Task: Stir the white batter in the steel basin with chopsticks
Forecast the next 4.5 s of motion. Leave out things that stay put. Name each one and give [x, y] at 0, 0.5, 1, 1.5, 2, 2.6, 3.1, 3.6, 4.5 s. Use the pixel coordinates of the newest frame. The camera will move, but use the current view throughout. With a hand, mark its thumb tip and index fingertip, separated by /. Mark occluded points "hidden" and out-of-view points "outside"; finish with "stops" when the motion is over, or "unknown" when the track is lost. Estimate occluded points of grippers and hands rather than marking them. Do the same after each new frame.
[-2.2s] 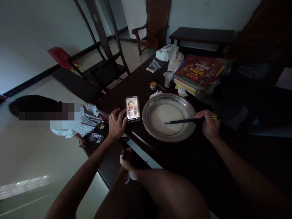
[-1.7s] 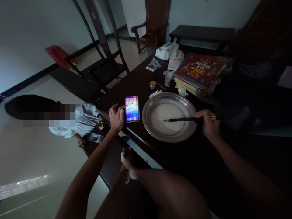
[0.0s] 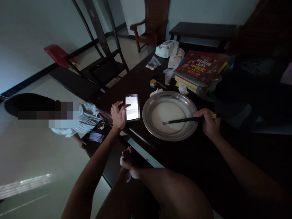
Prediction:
left hand: [125, 111]/[129, 106] [125, 101]/[128, 99] [125, 107]/[131, 106] [129, 114]/[133, 107] [144, 121]/[148, 116] [145, 122]/[148, 117] [130, 94]/[132, 95] [113, 99]/[124, 101] [115, 110]/[125, 110]

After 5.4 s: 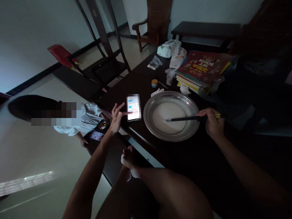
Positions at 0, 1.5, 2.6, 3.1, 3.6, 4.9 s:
left hand: [121, 112]/[130, 112] [128, 120]/[133, 120] [124, 113]/[131, 107] [147, 117]/[150, 112] [146, 119]/[150, 113] [147, 120]/[149, 113]

